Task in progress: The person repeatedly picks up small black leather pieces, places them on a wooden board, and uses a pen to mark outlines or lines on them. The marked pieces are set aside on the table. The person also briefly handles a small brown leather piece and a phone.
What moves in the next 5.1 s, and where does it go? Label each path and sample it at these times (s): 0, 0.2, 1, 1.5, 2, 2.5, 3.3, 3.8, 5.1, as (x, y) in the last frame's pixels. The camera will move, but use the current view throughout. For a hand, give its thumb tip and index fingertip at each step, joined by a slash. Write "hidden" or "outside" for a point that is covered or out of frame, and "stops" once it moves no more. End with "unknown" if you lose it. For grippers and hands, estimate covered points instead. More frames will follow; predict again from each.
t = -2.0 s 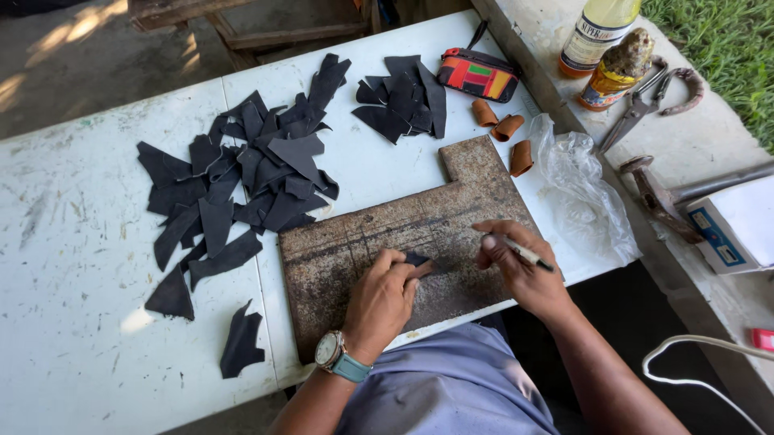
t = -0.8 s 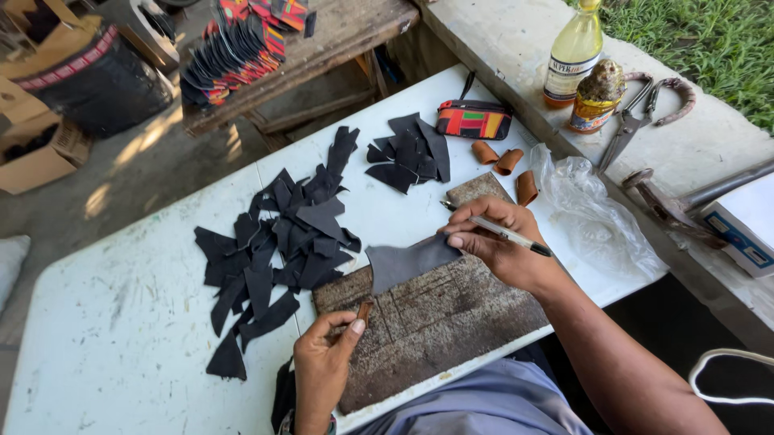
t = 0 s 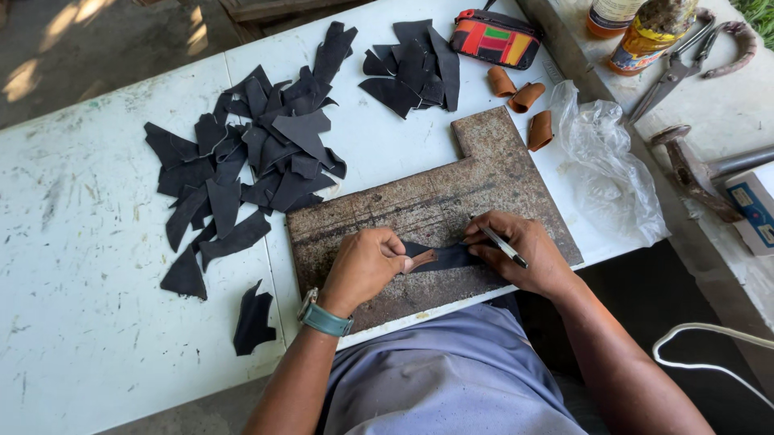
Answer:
pen with black cap: (499, 243) (499, 243) (458, 233) (488, 229) (481, 229) (461, 229) (482, 217) (458, 229) (421, 252)
small brown leather template: (421, 259) (417, 257) (391, 258) (400, 253) (407, 250) (387, 258) (376, 271) (333, 294) (333, 294)
flared black leather piece: (443, 256) (434, 251) (360, 254) (403, 246) (413, 236) (367, 254) (383, 217) (279, 274) outside
left hand: (409, 262)/(400, 256) (407, 262)/(399, 257) (395, 254)/(395, 246) (406, 274)/(406, 256) (407, 273)/(406, 256) (371, 223)/(375, 213) (385, 268)/(382, 256) (364, 229)/(371, 213) (252, 311)/(218, 277)
right hand: (475, 250)/(469, 233) (474, 251)/(469, 234) (424, 254)/(437, 219) (460, 239)/(459, 214) (447, 242)/(450, 216) (433, 255)/(439, 211) (455, 212)/(459, 194) (430, 226)/(432, 210) (404, 257)/(400, 236)

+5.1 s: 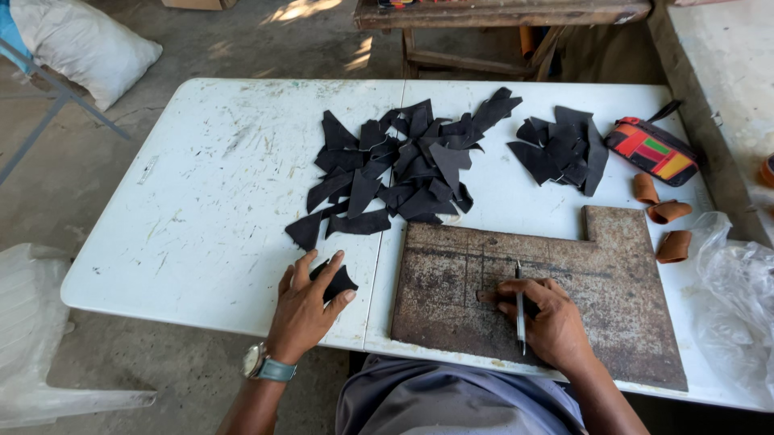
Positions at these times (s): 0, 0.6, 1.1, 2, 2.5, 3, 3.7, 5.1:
pen with black cap: (520, 309) (530, 303) (591, 316) (595, 320) (591, 318) (603, 322) (634, 301) (646, 264)
oblong black leather piece: (359, 224) (373, 216) (384, 216) stops
left hand: (352, 294)/(339, 254) (361, 231)/(348, 184) (361, 288)/(331, 226) (323, 263)/(289, 229) (318, 261)/(300, 243) (327, 267)/(312, 250) (338, 279)/(324, 253) (358, 288)/(337, 262)
right hand: (503, 308)/(505, 287) (515, 303)/(520, 282) (569, 311)/(576, 291) (575, 314)/(586, 294) (573, 312)/(585, 291) (578, 319)/(584, 298) (654, 308)/(628, 289) (683, 265)/(637, 247)

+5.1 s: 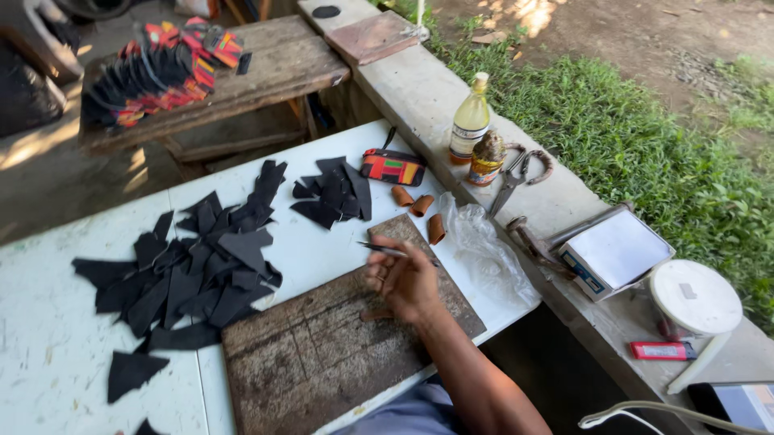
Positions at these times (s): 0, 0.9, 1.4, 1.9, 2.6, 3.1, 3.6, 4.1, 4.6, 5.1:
pen with black cap: (385, 249) (384, 255) (363, 275) (341, 273) hidden hidden (372, 224) (413, 258) (418, 236) (426, 266)
left hand: (177, 411)/(136, 401) (275, 389)/(255, 370) (257, 404)/(237, 392) (312, 353)/(297, 331) (335, 351)/(325, 327) (332, 351)/(322, 329) (335, 349)/(325, 325) (337, 346)/(328, 322) (338, 346)/(328, 321) (286, 323)/(284, 315)
right hand: (404, 238)/(374, 239) (367, 250)/(367, 227) (334, 268)/(333, 243) (323, 291)/(329, 273) (317, 239)/(312, 235) (322, 253)/(317, 243) (365, 227)/(357, 210) (409, 266)/(402, 251) (421, 261)/(417, 240) (415, 266)/(412, 251)

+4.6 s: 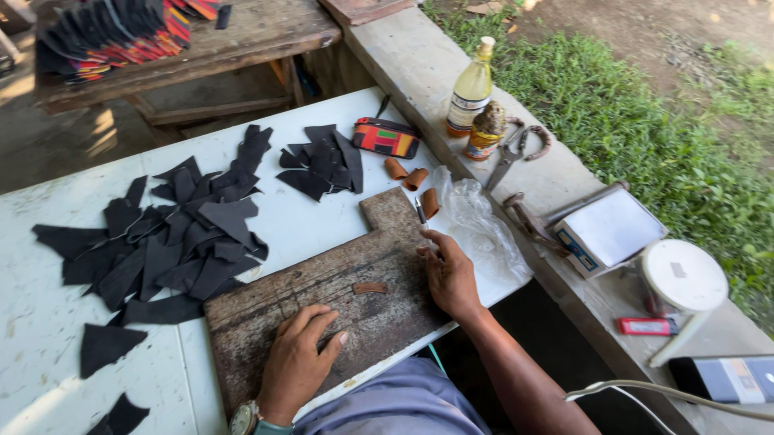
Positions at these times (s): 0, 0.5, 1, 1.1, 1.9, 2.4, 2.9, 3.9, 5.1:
pen with black cap: (427, 228) (435, 259) (401, 274) (395, 279) (388, 292) (389, 286) (388, 284) (387, 285) (386, 291)
pointed black leather piece: (230, 217) (230, 217) (231, 213) (236, 211) (231, 235) (299, 287) (274, 261) (280, 280) (256, 249)
left hand: (344, 337)/(334, 312) (292, 313)/(290, 304) (218, 218)/(188, 194) (228, 223)/(199, 194) (208, 249)/(202, 233) (275, 291)/(269, 272) (260, 284)/(234, 254) (260, 281)/(261, 268) (237, 264)/(244, 258)
right hand: (429, 254)/(425, 232) (423, 259)/(421, 243) (405, 280)/(398, 260) (391, 291)/(390, 265) (385, 300)/(382, 287) (381, 297)/(384, 279) (380, 296)/(380, 277) (381, 297)/(379, 279) (382, 301)/(380, 285)

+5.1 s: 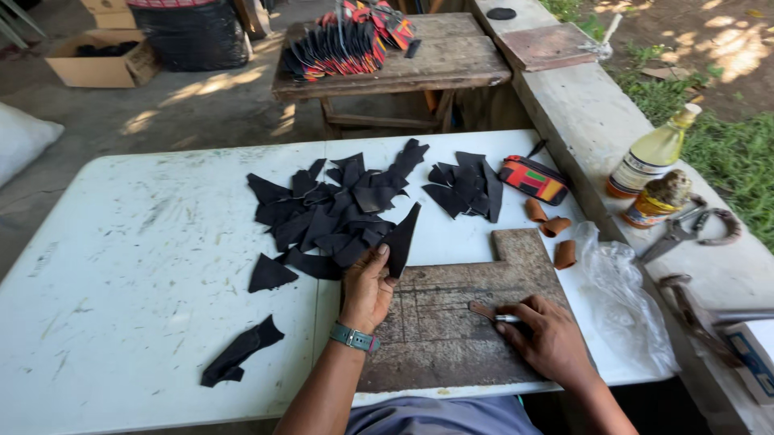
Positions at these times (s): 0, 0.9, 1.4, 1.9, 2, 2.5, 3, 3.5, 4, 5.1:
pen with black cap: (508, 319) (505, 318) (509, 329) (513, 331) (514, 331) (513, 325) (515, 331) (507, 331) (542, 308) (535, 343)
small brown leather template: (483, 311) (480, 313) (485, 311) (487, 310) (488, 311) (490, 305) (486, 310) (465, 328) hidden (504, 338)
pointed black leather piece: (400, 240) (420, 259) (418, 257) (419, 261) (420, 260) (467, 202) stops
tapered black leather piece: hidden hidden hidden hidden hidden hidden (379, 248) (454, 273) (510, 312) (506, 328)
left hand: (381, 248)/(387, 245) (402, 264)/(407, 269) (405, 266)/(406, 265) (408, 274)/(410, 269) (409, 273)/(414, 270) (423, 218)/(424, 214) (366, 245)/(383, 230) (448, 256)/(438, 249) (498, 301)/(498, 269) (500, 345)/(496, 337)
right hand: (501, 327)/(501, 312) (500, 327)/(495, 311) (510, 330)/(502, 312) (513, 334)/(505, 313) (514, 334)/(505, 314) (510, 328)/(505, 310) (511, 327)/(506, 312) (478, 333)/(483, 328) (509, 316)/(515, 311) (522, 351)/(521, 330)

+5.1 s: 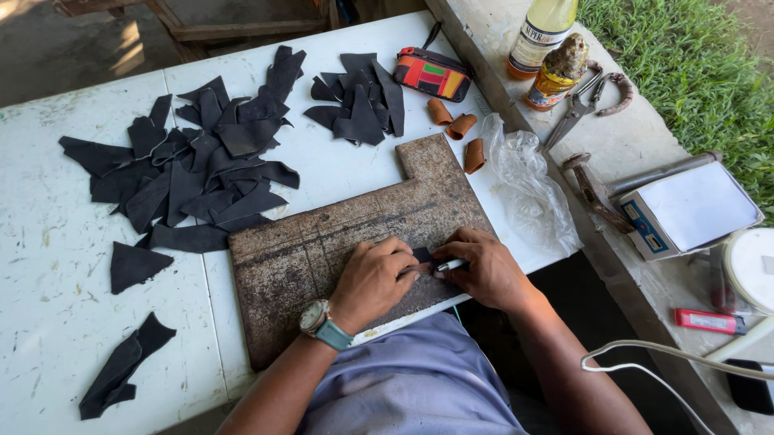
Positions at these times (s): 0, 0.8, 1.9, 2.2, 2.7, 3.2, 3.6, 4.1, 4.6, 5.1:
pen with black cap: (450, 265) (444, 262) (437, 260) (439, 264) (437, 263) (443, 258) (443, 259) (492, 205) (399, 251) (389, 251)
tapered black leather piece: (420, 256) (411, 267) (391, 270) (376, 271) (391, 272) (405, 270) (403, 271) (386, 271) (378, 269) (376, 267)
left hand: (416, 276)/(411, 268) (416, 277)/(408, 268) (366, 281)/(386, 255) (353, 289)/(357, 243) (353, 291)/(385, 269) (395, 285)/(388, 284) (398, 286)/(399, 269) (416, 309)/(407, 285) (436, 324)/(424, 306) (439, 326)/(428, 317)
right hand: (439, 277)/(436, 254) (441, 274)/(429, 255) (425, 275)/(434, 262) (429, 278)/(429, 267) (426, 278)/(430, 264) (429, 276)/(431, 264) (428, 276)/(431, 264) (475, 198)/(457, 199) (397, 282)/(394, 268) (391, 280)/(385, 264)

